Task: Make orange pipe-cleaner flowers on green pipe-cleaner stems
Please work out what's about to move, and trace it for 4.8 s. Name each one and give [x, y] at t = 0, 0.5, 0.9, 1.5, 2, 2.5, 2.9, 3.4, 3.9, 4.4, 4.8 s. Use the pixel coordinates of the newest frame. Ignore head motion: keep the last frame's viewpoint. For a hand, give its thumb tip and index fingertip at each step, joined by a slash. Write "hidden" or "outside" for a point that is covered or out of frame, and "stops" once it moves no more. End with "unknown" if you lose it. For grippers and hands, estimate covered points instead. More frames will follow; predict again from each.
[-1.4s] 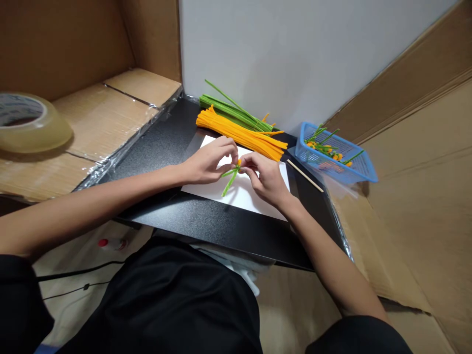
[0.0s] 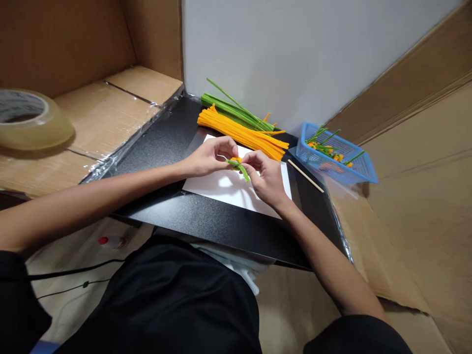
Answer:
orange pipe-cleaner flower with green stem: [237, 164] [237, 179] [239, 175] [239, 168] [241, 171] [241, 162] [240, 166] [240, 160] [240, 156] [238, 156] [235, 153]
left hand: [243, 169]/[235, 157] [238, 178]/[241, 170] [239, 177]/[241, 169] [241, 174]/[242, 166] [241, 173]/[243, 169] [241, 173]/[246, 163] [241, 177]/[242, 168] [239, 169]/[245, 156] [239, 161]/[237, 150] [238, 158]/[235, 147] [234, 145]/[232, 140]
right hand: [243, 164]/[242, 165] [238, 180]/[239, 179] [239, 176]/[242, 173] [239, 170]/[240, 169] [242, 174]/[243, 172] [243, 164]/[242, 164] [245, 165]/[243, 164] [251, 167]/[244, 167] [257, 155]/[255, 155] [253, 168]/[241, 165] [253, 177]/[237, 174]

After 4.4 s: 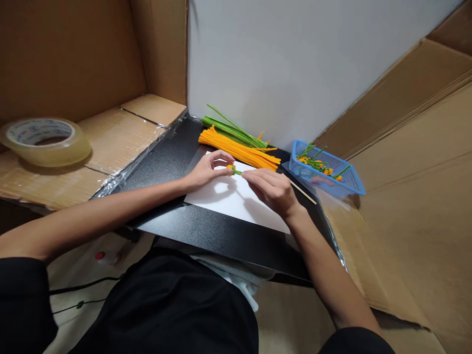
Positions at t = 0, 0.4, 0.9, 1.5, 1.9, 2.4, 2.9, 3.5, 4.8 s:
orange pipe-cleaner flower with green stem: [234, 171] [231, 169] [236, 167] [234, 172] [233, 173] [233, 174] [233, 176] [235, 182] hidden
left hand: [234, 173]/[232, 163] [230, 162]/[229, 158] [235, 167]/[230, 170] [235, 172]/[230, 173] [229, 172]/[228, 172] [227, 175]/[228, 177] [227, 167]/[228, 168] [231, 179]/[233, 179] [218, 149]/[222, 146]
right hand: [247, 182]/[236, 179] [247, 190]/[233, 187] [248, 186]/[234, 183] [240, 193]/[228, 192] [244, 188]/[233, 185] [247, 180]/[239, 180] [249, 177]/[241, 177] [247, 178]/[240, 177] [247, 161]/[251, 150]

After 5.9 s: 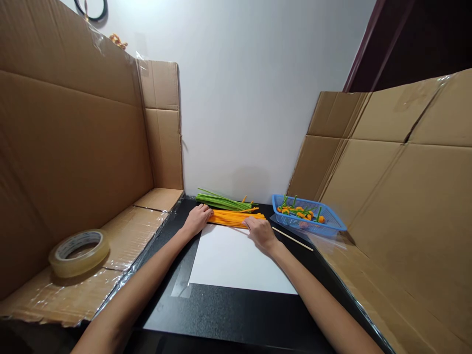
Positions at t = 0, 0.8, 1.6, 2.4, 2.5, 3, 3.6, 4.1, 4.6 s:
orange pipe cleaner: hidden hidden [224, 229] [228, 224] [228, 223] [197, 233] stops
orange pipe cleaner: hidden hidden [228, 233] [231, 226] [231, 225] [203, 232] [234, 267] [250, 292] [254, 294]
left hand: [212, 213]/[211, 215] [203, 210]/[205, 211] [211, 208]/[211, 208] [200, 205]/[200, 211] [199, 205]/[198, 212] [234, 229]/[237, 229] [230, 225]/[233, 225] [231, 227]/[232, 230] [232, 227]/[233, 224]
right hand: [245, 222]/[246, 227] [262, 220]/[266, 229] [237, 243]/[242, 252] [256, 238]/[259, 242] [257, 232]/[258, 233] [235, 226]/[235, 224] [240, 218]/[236, 217] [234, 225]/[234, 224] [234, 226]/[232, 229]

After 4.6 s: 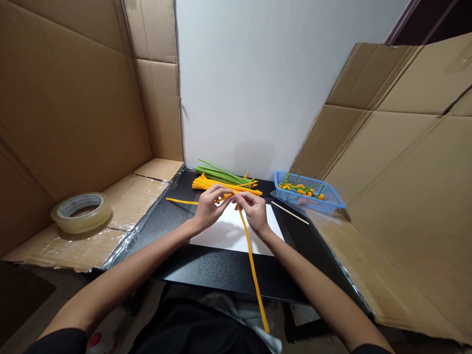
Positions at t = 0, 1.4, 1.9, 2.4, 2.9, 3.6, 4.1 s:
orange pipe cleaner: [195, 203] [198, 196] [201, 189] [192, 199] [189, 194] [191, 199] [189, 198]
orange pipe cleaner: [251, 256] [259, 261] [255, 264] [269, 255] [261, 266] [277, 217] [243, 208]
left hand: [234, 197]/[234, 194] [235, 199]/[235, 199] [230, 200]/[232, 202] [231, 199]/[231, 200] [226, 201]/[230, 205] stops
right hand: [235, 196]/[233, 199] [235, 199]/[235, 199] [233, 198]/[235, 201] [233, 201]/[234, 203] [231, 205]/[234, 208] [232, 205]/[234, 211] [233, 200]/[234, 201]

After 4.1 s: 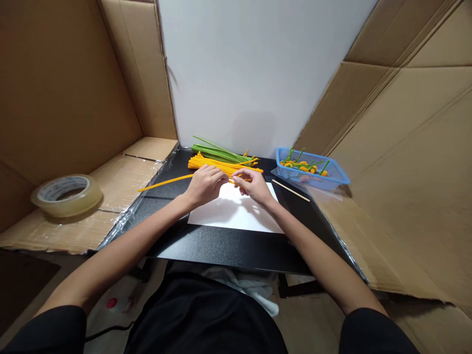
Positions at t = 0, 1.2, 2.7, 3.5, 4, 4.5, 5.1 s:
orange pipe cleaner: [183, 178] [181, 186] [180, 170] [185, 176] [184, 188] [183, 190] [181, 165]
orange pipe cleaner: [242, 187] [275, 178] [261, 210] [290, 201] [287, 192] [257, 198] [246, 188]
thin wooden stick: [291, 190] [291, 190] [291, 190] [291, 190] [291, 190] [289, 189] [291, 169]
left hand: [226, 178]/[226, 182] [225, 183]/[225, 185] [226, 181]/[229, 187] [229, 181]/[225, 183] [232, 188]/[231, 188] [230, 193]/[229, 195] [224, 185]/[230, 184]
right hand: [232, 178]/[233, 180] [231, 185]/[229, 186] [231, 187]/[234, 189] [232, 186]/[232, 189] [238, 189]/[237, 196] [283, 184]/[280, 183] [289, 169]/[282, 166]

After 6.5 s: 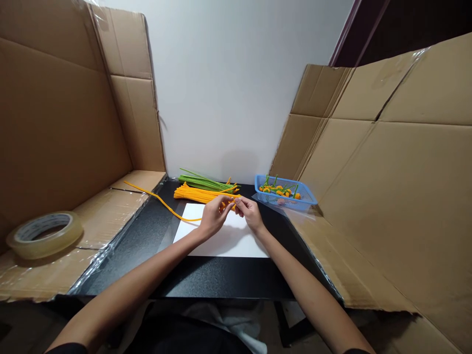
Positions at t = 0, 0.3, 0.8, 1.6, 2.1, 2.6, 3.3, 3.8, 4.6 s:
orange pipe cleaner: [165, 205] [162, 204] [162, 197] [159, 201] [164, 185] [180, 186] [206, 174] [206, 167] [140, 276]
orange pipe cleaner: [231, 206] [229, 205] [234, 212] [230, 212] [230, 205] [234, 199] [232, 199] [229, 198] [231, 231]
left hand: [233, 203]/[232, 203] [235, 202]/[231, 205] [235, 214]/[232, 211] [227, 213]/[231, 212] [224, 203]/[233, 199] [233, 211]/[232, 210] [229, 211]/[228, 211] [225, 206]/[225, 207] [222, 200]/[222, 202]
right hand: [235, 198]/[236, 210] [236, 197]/[238, 210] [234, 210]/[240, 215] [228, 218]/[231, 221] [224, 209]/[230, 213] [229, 204]/[234, 215] [227, 209]/[228, 214] [226, 209]/[228, 206] [225, 207]/[223, 206]

